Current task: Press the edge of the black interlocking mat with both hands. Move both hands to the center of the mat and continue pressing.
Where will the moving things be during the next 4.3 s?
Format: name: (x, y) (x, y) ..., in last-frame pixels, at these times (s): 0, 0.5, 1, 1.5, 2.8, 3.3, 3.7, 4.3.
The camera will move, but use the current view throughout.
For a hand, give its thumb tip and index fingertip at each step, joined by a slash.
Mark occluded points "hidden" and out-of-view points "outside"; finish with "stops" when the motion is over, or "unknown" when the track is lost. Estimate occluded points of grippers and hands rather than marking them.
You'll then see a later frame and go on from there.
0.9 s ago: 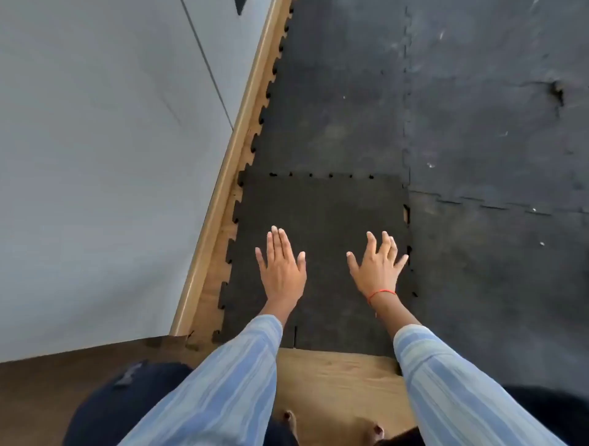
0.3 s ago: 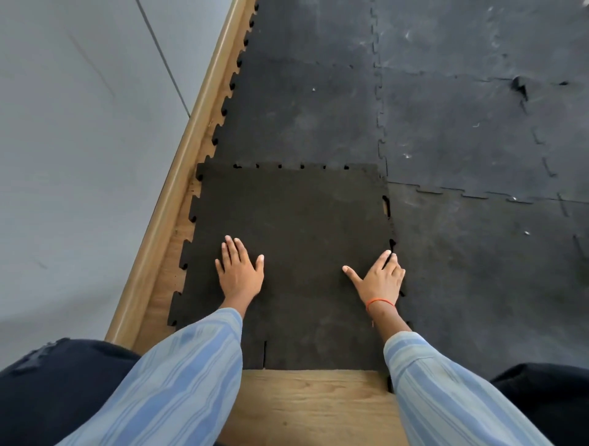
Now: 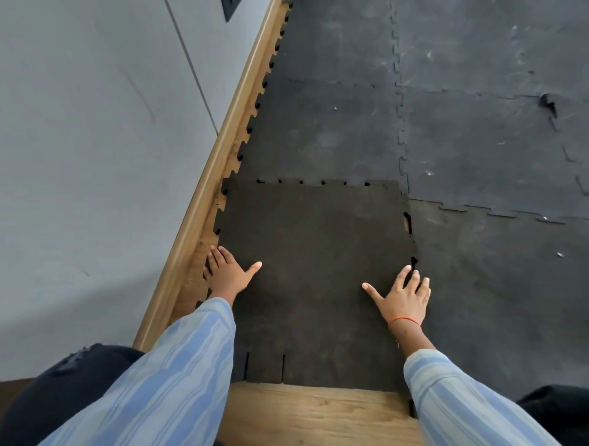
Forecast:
black interlocking mat tile: (313, 276) (313, 282) (314, 289) (312, 288) (311, 285) (310, 286) (309, 286) (304, 285)
left hand: (259, 262)/(219, 247) (264, 271)/(219, 244) (264, 272)/(220, 244) (264, 268)/(220, 244) (260, 263)/(217, 243) (259, 265)/(216, 245) (262, 265)/(218, 243) (306, 289)/(264, 248)
right hand: (365, 284)/(411, 268) (366, 297)/(421, 284) (367, 304)/(418, 297) (372, 281)/(414, 290) (353, 266)/(378, 260) (349, 265)/(370, 263) (350, 262)/(369, 263) (389, 282)/(414, 283)

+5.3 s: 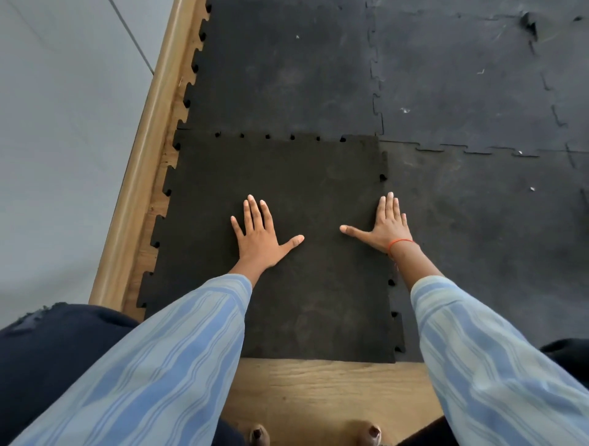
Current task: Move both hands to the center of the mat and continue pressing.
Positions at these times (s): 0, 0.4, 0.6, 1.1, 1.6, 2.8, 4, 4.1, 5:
left hand: (302, 235)/(259, 201) (305, 231)/(265, 202) (304, 231)/(265, 203) (305, 232)/(265, 204) (310, 228)/(276, 197) (327, 202)/(295, 150) (270, 167)/(248, 140) (270, 165)/(248, 139) (277, 178)/(259, 145)
right hand: (342, 226)/(385, 197) (367, 246)/(400, 231) (364, 247)/(397, 231) (371, 278)/(398, 263) (354, 228)/(379, 212) (345, 162)/(362, 137) (290, 151)/(298, 131) (288, 148)/(298, 129) (328, 164)/(357, 144)

